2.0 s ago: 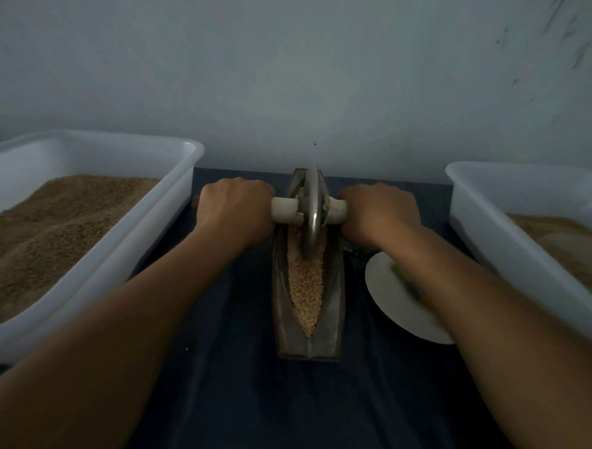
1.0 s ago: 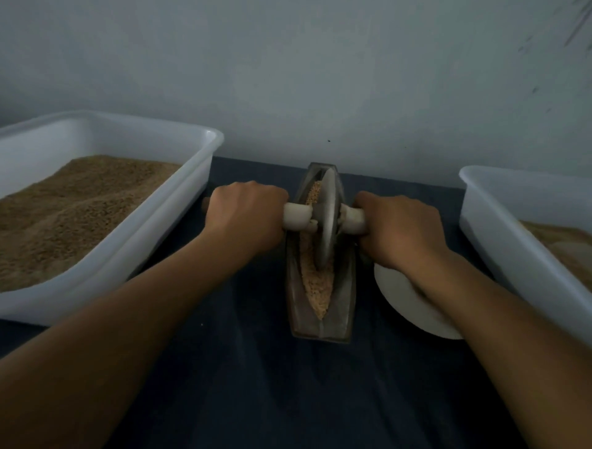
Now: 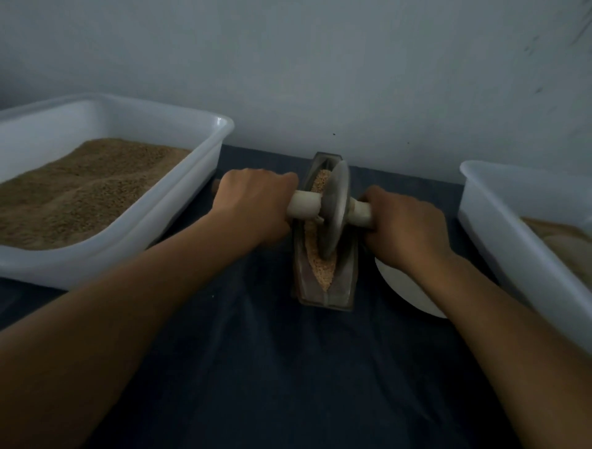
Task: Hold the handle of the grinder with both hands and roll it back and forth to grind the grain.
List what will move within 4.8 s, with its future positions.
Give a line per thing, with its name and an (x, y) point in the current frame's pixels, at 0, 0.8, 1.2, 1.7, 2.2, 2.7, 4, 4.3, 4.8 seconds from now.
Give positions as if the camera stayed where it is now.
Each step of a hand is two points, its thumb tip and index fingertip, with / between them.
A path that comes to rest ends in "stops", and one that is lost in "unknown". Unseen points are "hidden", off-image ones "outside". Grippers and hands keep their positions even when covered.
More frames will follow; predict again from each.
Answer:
metal grinding wheel with handles: (335, 209) (330, 191) (329, 190) (334, 216) (332, 207) (332, 188) (332, 198) (334, 187) (330, 207)
left hand: (289, 216)/(284, 192) (291, 195)/(288, 184) (292, 196)/(288, 185) (290, 222)/(286, 204) (288, 212)/(286, 198) (290, 192)/(288, 181) (287, 207)/(284, 194) (290, 192)/(288, 181) (286, 215)/(281, 202)
right hand: (360, 223)/(363, 205) (360, 204)/(365, 193) (358, 203)/(361, 194) (365, 229)/(375, 217) (364, 221)/(374, 213) (356, 203)/(360, 194) (359, 207)/(362, 195) (355, 201)/(359, 190) (360, 213)/(365, 202)

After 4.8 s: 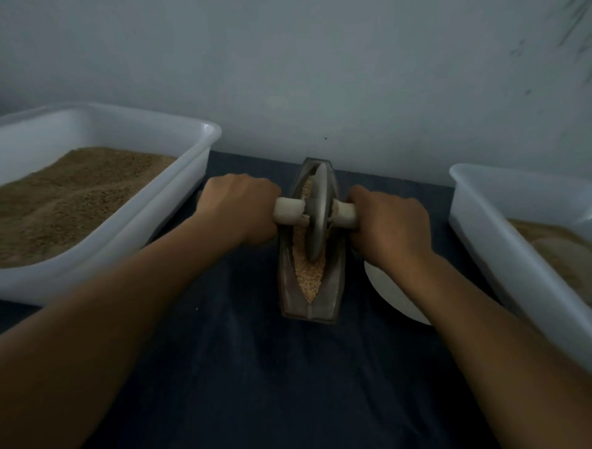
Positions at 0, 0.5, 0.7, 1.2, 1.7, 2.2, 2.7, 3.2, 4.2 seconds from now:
metal grinding wheel with handles: (318, 213) (316, 225) (320, 213) (318, 191) (321, 211) (317, 222) (322, 196) (322, 205) (322, 206)
left hand: (274, 223)/(269, 209) (278, 243)/(266, 226) (275, 224)/(268, 210) (278, 201)/(274, 193) (274, 225)/(269, 207) (270, 235)/(266, 219) (275, 202)/(273, 188) (274, 212)/(272, 197) (274, 212)/(273, 197)
right hand: (349, 219)/(353, 208) (357, 228)/(361, 218) (350, 223)/(353, 208) (347, 203)/(349, 196) (349, 220)/(348, 207) (356, 225)/(361, 217) (346, 210)/(348, 203) (347, 215)/(348, 203) (349, 217)/(352, 209)

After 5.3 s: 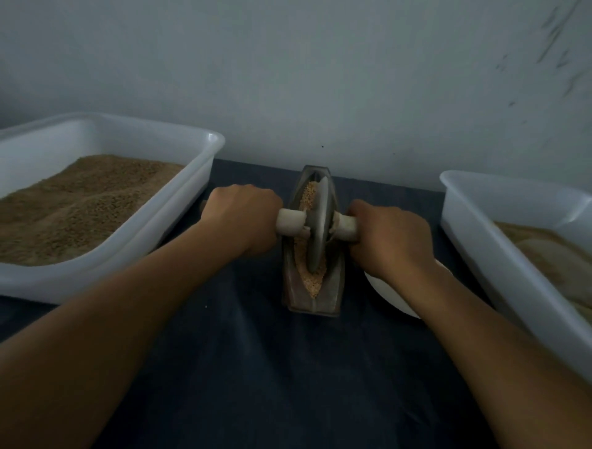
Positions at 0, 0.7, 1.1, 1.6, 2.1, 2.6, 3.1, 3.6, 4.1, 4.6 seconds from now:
metal grinding wheel with handles: (320, 224) (322, 224) (321, 207) (320, 207) (318, 228) (321, 216) (321, 201) (321, 218) (321, 226) (320, 208)
left hand: (274, 232)/(271, 216) (272, 230)/(270, 215) (277, 212)/(274, 200) (278, 213)/(275, 200) (274, 233)/(271, 217) (275, 218)/(274, 206) (280, 206)/(279, 193) (277, 222)/(273, 208) (276, 231)/(271, 217) (275, 212)/(274, 202)
right hand: (347, 231)/(353, 222) (350, 230)/(355, 222) (346, 225)/(345, 208) (344, 223)/(343, 212) (352, 236)/(357, 223) (347, 223)/(344, 202) (341, 222)/(342, 209) (348, 226)/(352, 218) (350, 234)/(356, 225) (346, 218)/(349, 207)

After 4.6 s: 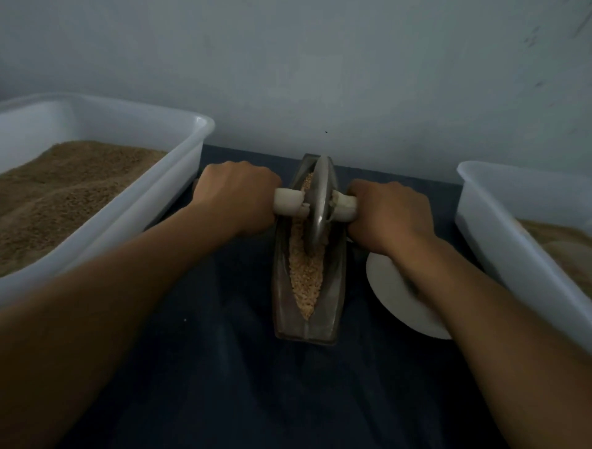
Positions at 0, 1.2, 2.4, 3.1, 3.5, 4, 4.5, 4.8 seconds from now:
metal grinding wheel with handles: (319, 204) (321, 197) (319, 200) (319, 207) (315, 231) (320, 201) (317, 190) (321, 210)
left hand: (269, 208)/(268, 197) (273, 197)/(271, 184) (271, 209)/(269, 193) (269, 216)/(266, 199) (268, 244)/(258, 228) (273, 207)/(270, 193) (271, 191)/(267, 186) (272, 218)/(267, 199)
right hand: (349, 215)/(353, 203) (349, 211)/(358, 203) (351, 213)/(355, 204) (353, 216)/(360, 210) (357, 236)/(363, 230) (350, 210)/(356, 202) (355, 192)/(359, 190) (350, 220)/(359, 215)

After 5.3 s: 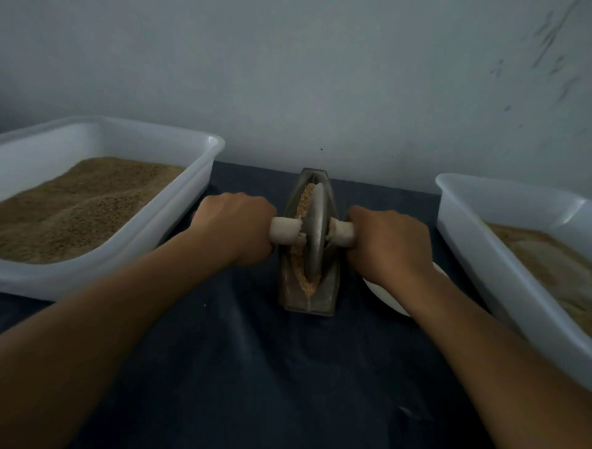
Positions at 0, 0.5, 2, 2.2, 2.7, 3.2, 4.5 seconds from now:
metal grinding wheel with handles: (316, 232) (317, 209) (312, 231) (315, 223) (317, 200) (318, 216) (316, 200)
left hand: (273, 243)/(266, 228) (275, 216)/(273, 205) (272, 239)/(263, 226) (273, 226)/(269, 216) (278, 204)/(276, 195) (275, 223)/(271, 209) (276, 202)/(274, 194)
right hand: (347, 240)/(353, 232) (345, 221)/(349, 212) (345, 237)/(351, 228) (344, 229)/(349, 222) (341, 206)/(348, 201) (345, 224)/(350, 219) (341, 206)/(346, 200)

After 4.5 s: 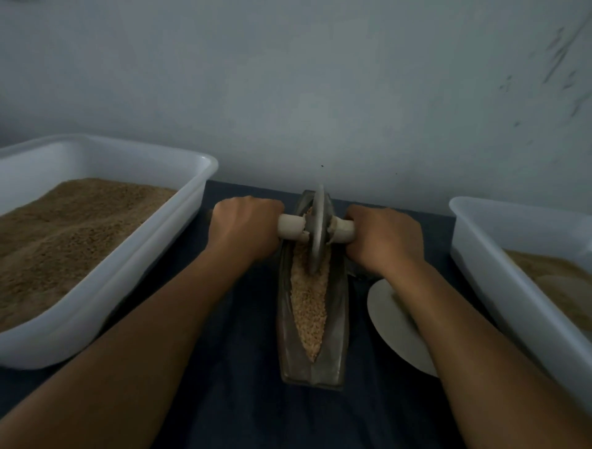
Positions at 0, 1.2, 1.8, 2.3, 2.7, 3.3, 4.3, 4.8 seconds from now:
metal grinding wheel with handles: (318, 229) (320, 251) (322, 227) (319, 257) (318, 263) (319, 231) (322, 266) (318, 244)
left hand: (274, 230)/(272, 222) (269, 256)/(268, 241) (277, 227)/(275, 218) (269, 264)/(266, 246) (266, 270)/(264, 257) (276, 235)/(272, 224) (269, 273)/(266, 255) (275, 249)/(271, 237)
right hand: (346, 235)/(351, 228) (354, 266)/(354, 255) (348, 236)/(352, 230) (352, 262)/(357, 253) (353, 266)/(359, 261) (351, 243)/(354, 237) (355, 274)/(360, 265) (353, 253)/(355, 244)

